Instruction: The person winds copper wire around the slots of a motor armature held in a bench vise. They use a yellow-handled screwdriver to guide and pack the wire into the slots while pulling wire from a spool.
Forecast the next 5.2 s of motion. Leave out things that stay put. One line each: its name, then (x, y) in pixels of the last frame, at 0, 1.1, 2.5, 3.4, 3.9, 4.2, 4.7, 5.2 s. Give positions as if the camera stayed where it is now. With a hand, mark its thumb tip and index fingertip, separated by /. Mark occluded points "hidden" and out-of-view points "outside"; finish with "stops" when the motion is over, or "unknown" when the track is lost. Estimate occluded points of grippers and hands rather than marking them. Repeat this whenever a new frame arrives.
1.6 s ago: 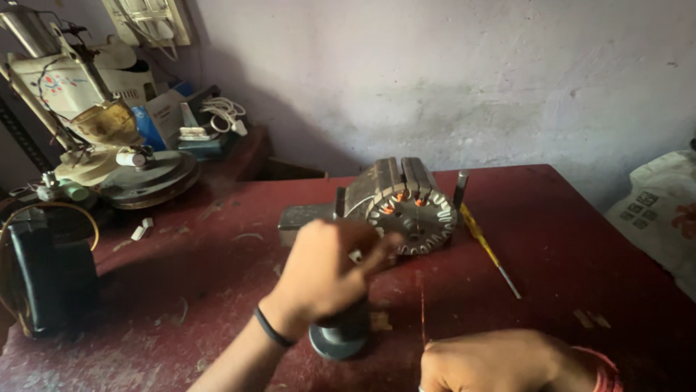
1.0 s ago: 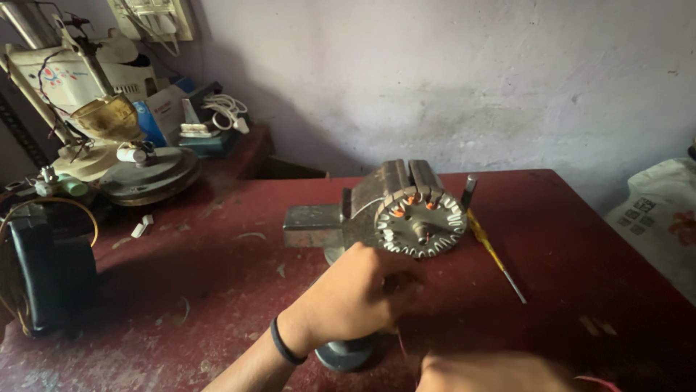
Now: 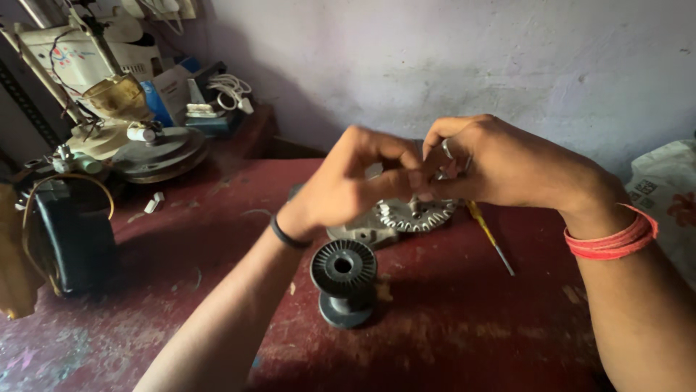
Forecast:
thin copper wire: (425, 183) (435, 189) (435, 201) (429, 193) (428, 187) stops
left hand: (434, 174)/(448, 184) (421, 202)/(403, 228) (433, 239)/(433, 232) (425, 268)/(411, 273) (420, 282)/(408, 284) (421, 292)/(413, 289) (421, 293)/(409, 296) (413, 284)/(404, 290)
right hand: (426, 197)/(425, 163) (454, 177)/(449, 171) (448, 196)/(430, 175) (434, 196)/(418, 178) (462, 190)/(441, 172) (454, 198)/(436, 181) (435, 196)/(426, 182) (426, 195)/(424, 173)

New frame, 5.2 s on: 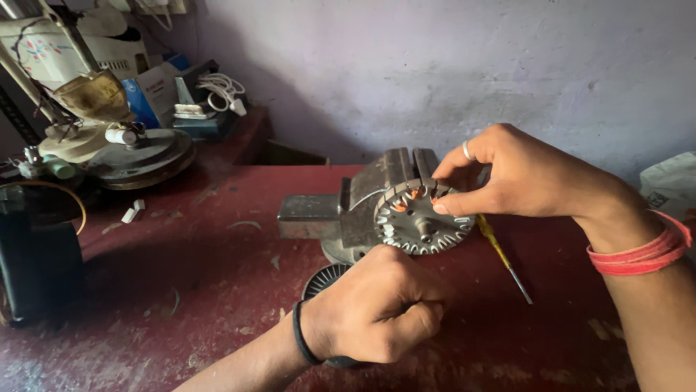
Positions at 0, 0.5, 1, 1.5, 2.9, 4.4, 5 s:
thin copper wire: (435, 205) (438, 204) (439, 200) (440, 196) (438, 195) (430, 221) (435, 214)
left hand: (423, 319)/(412, 324) (429, 328)/(414, 331) (421, 249)/(426, 243) (430, 246)/(436, 235) (431, 239)/(428, 244) (427, 245)/(415, 260) (438, 279)/(421, 287)
right hand: (435, 211)/(432, 185) (447, 210)/(434, 185) (465, 221)/(455, 215) (475, 181)/(467, 181) (455, 176)/(452, 168) (455, 210)/(443, 182) (447, 208)/(438, 194)

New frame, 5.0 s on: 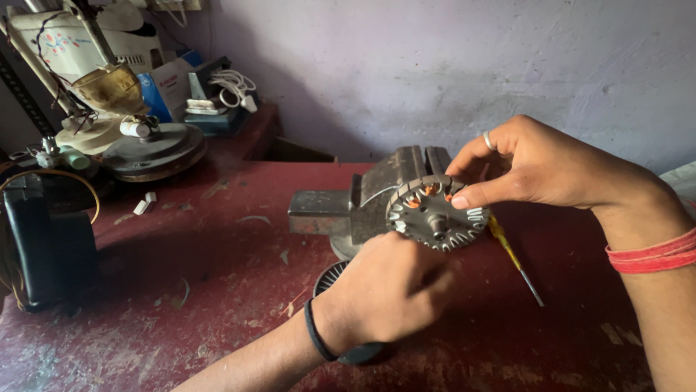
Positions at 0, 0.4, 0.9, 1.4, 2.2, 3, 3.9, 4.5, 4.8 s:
thin copper wire: (446, 212) (448, 207) hidden hidden hidden (403, 342) (435, 271) (410, 298) (476, 200)
left hand: (449, 277)/(430, 285) (457, 297)/(438, 304) (461, 302)/(434, 313) (459, 304)/(426, 316) (438, 113)/(489, 117) (449, 162)/(490, 149) (451, 192)/(477, 154) (463, 203)/(467, 167) (465, 201)/(473, 168)
right hand: (458, 207)/(449, 193) (459, 205)/(450, 190) (450, 205)/(447, 183) (449, 205)/(448, 193) (464, 205)/(445, 189) (479, 380)/(484, 368) (468, 240)/(464, 228) (487, 260)/(475, 260) (504, 187)/(494, 193)

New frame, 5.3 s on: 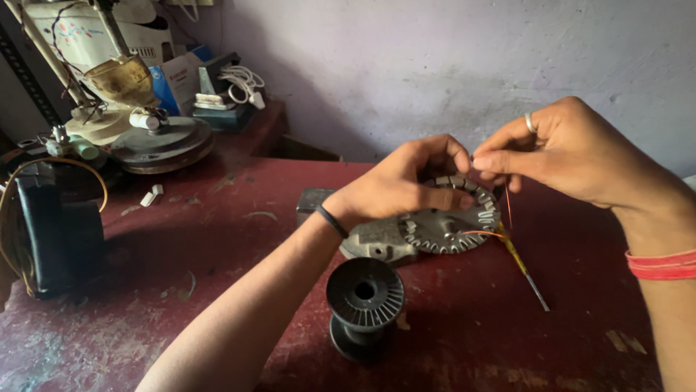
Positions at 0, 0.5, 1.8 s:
thin copper wire: (508, 212) (465, 184) (461, 188)
left hand: (490, 202)/(492, 167) (494, 268)/(445, 281) (475, 315)/(454, 316)
right hand: (480, 161)/(476, 161) (472, 162)/(463, 158) (473, 176)/(458, 171)

